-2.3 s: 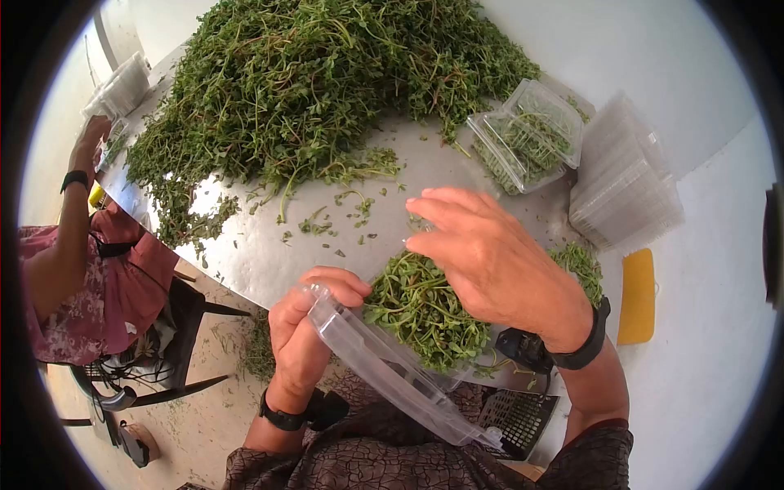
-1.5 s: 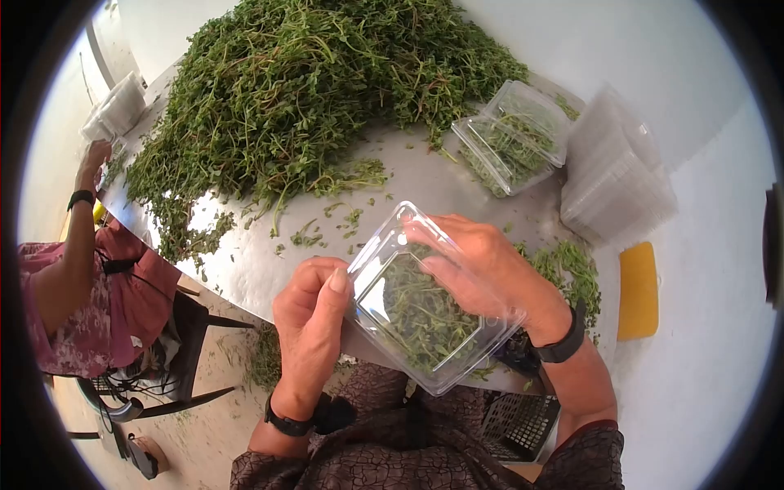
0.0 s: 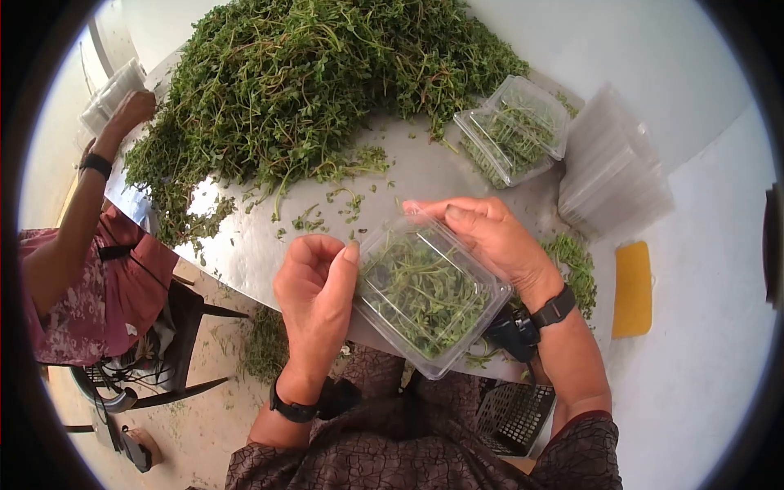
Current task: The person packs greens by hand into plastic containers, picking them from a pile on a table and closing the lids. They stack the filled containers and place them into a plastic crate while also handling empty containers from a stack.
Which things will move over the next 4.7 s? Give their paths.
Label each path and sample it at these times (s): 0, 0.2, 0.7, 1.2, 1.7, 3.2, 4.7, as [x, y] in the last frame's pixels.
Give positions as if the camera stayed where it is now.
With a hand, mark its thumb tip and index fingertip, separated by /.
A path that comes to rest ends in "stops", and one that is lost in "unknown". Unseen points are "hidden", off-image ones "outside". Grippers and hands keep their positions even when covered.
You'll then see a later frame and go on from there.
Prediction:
clear plastic clamshell of greens: [426, 294] [429, 294] [426, 294] [423, 299] [424, 297] [421, 350] [401, 442]
left hand: [351, 248]/[342, 250] [355, 247]/[345, 252] [353, 253]/[343, 259] [354, 287]/[353, 276] [359, 277]/[365, 259] [351, 321]/[361, 297] [352, 410]/[353, 410]
right hand: [443, 212]/[417, 214] [465, 192]/[427, 207] [504, 287]/[516, 264] [497, 272]/[483, 266] [503, 269]/[494, 256] [505, 338]/[509, 330] [459, 429]/[461, 428]

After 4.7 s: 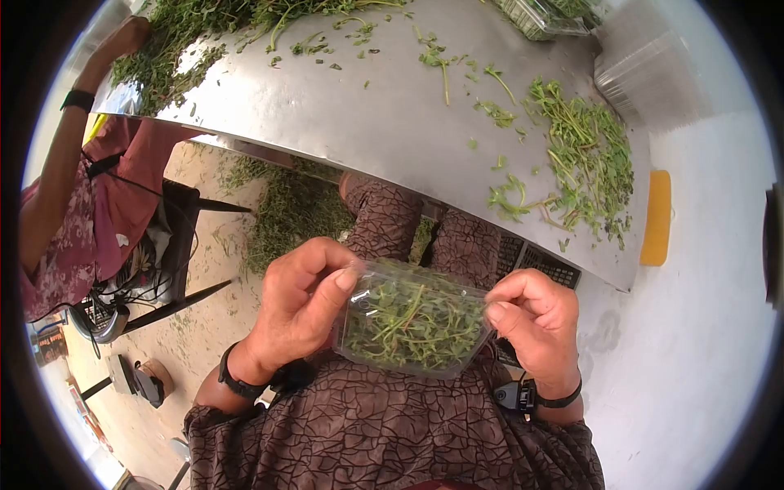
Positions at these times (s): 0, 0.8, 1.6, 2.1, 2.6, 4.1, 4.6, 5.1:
clear plastic clamshell of greens: [414, 320] [411, 326] [421, 320] [411, 334] [424, 329] [460, 150] [483, 190] [494, 176]
left hand: [351, 271]/[353, 273] [352, 274]/[354, 281] [369, 246]/[368, 260] [369, 244]/[367, 266] [377, 219]/[371, 248] [414, 186]/[392, 98] [431, 210]/[389, 95] [433, 195]/[416, 102]
right hand: [489, 307]/[491, 306] [489, 312]/[494, 316] [509, 294]/[505, 301] [510, 312]/[508, 321] [521, 305]/[515, 317] [563, 243]/[535, 232] [582, 237]/[547, 173] [572, 248]/[541, 187]

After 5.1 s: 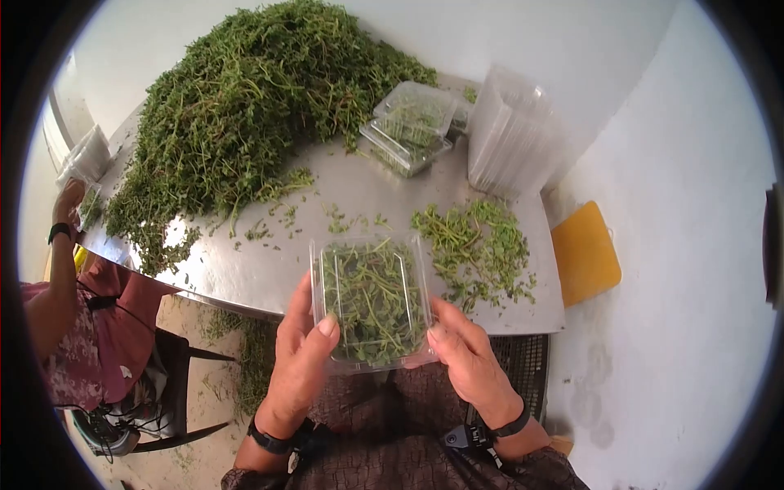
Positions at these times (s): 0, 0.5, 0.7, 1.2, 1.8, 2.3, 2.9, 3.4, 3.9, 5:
clear plastic clamshell of greens: [371, 301] [323, 255] [315, 240] [318, 234] [315, 232] [314, 233] [318, 240] [357, 264] [430, 294] [475, 291]
left hand: [332, 322]/[322, 269] [290, 281]/[280, 235] [283, 267]/[273, 226] [289, 262]/[278, 224] [284, 262]/[277, 225] [282, 262]/[277, 226] [281, 267]/[279, 228] [295, 293]/[301, 254] [365, 319]/[347, 273] [447, 338]/[409, 247]
right hand: [433, 325]/[416, 295] [478, 186]/[471, 187] [459, 134]/[454, 151] [438, 100]/[450, 128] [432, 112]/[441, 124] [442, 110]/[440, 122] [372, 229]/[383, 223] [392, 323]/[406, 268] [465, 360]/[476, 305] [495, 339]/[500, 298]

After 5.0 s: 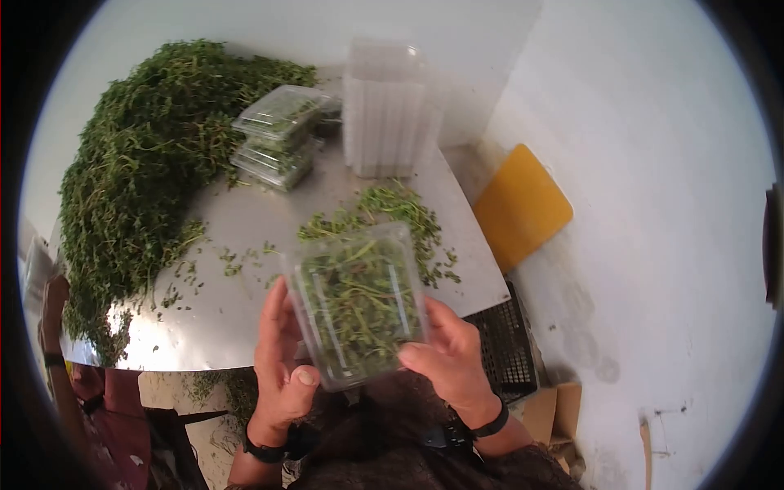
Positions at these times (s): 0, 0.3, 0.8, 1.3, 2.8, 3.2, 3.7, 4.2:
clear plastic clamshell of greens: [358, 304] [448, 272] [558, 307] [507, 347] [472, 379] [471, 374] [459, 378] [448, 382]
left hand: [316, 375]/[278, 276] [306, 333]/[284, 285] [326, 324]/[307, 290] [335, 328]/[314, 296] [346, 322]/[317, 273] [346, 323]/[313, 281] [351, 320]/[311, 276] [344, 319]/[312, 279]
right hand: [400, 349]/[404, 295] [488, 321]/[473, 282] [578, 326]/[566, 320] [519, 355]/[513, 359] [476, 383]/[490, 378] [473, 382]/[487, 377] [464, 381]/[473, 376] [454, 382]/[460, 374]

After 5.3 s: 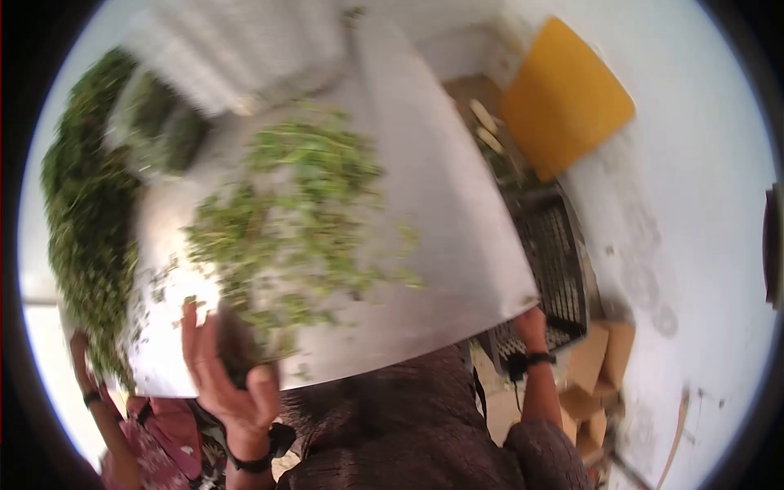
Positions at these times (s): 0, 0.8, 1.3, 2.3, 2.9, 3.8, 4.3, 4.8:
clear plastic clamshell of greens: [141, 108] [141, 108] [137, 98] [167, 152] [173, 292] [622, 268] [537, 288] [510, 284]
left hand: [258, 366]/[204, 317] [261, 393]/[199, 347] [245, 404]/[193, 354] [150, 378]/[147, 320] [143, 375]/[140, 312] [227, 424]/[190, 337] [301, 400]/[257, 330] [316, 392]/[263, 324]
right hand: [517, 308]/[519, 306] [183, 356]/[162, 261] [96, 151]/[129, 81] [112, 157]/[144, 115] [135, 343]/[144, 264] [647, 344]/[648, 285] [546, 297]/[544, 299] [516, 284]/[513, 296]

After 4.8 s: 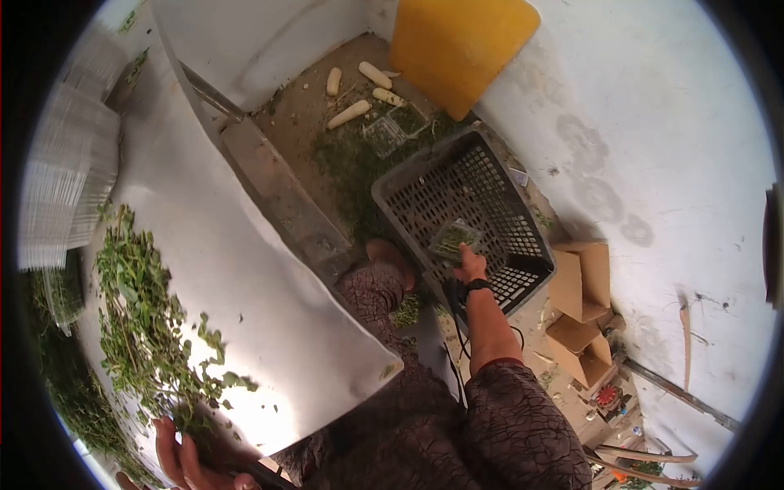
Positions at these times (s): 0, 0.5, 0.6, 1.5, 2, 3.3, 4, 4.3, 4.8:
clear plastic clamshell of greens: [454, 241] [437, 230] [430, 226] [432, 231] [427, 234] hidden outside outside hidden
left hand: [243, 481]/[180, 436] [242, 471]/[189, 444] [243, 473]/[182, 432] [226, 467]/[178, 437] [245, 473]/[184, 427] [273, 489]/[200, 453] [157, 485]/[134, 474] [150, 465]/[132, 455] [151, 468]/[132, 456]
right hand: [460, 242]/[462, 254] [443, 238]/[449, 241] [442, 232]/[451, 230] [433, 242]/[445, 235] [427, 250]/[430, 247] [509, 212]/[497, 212] unknown

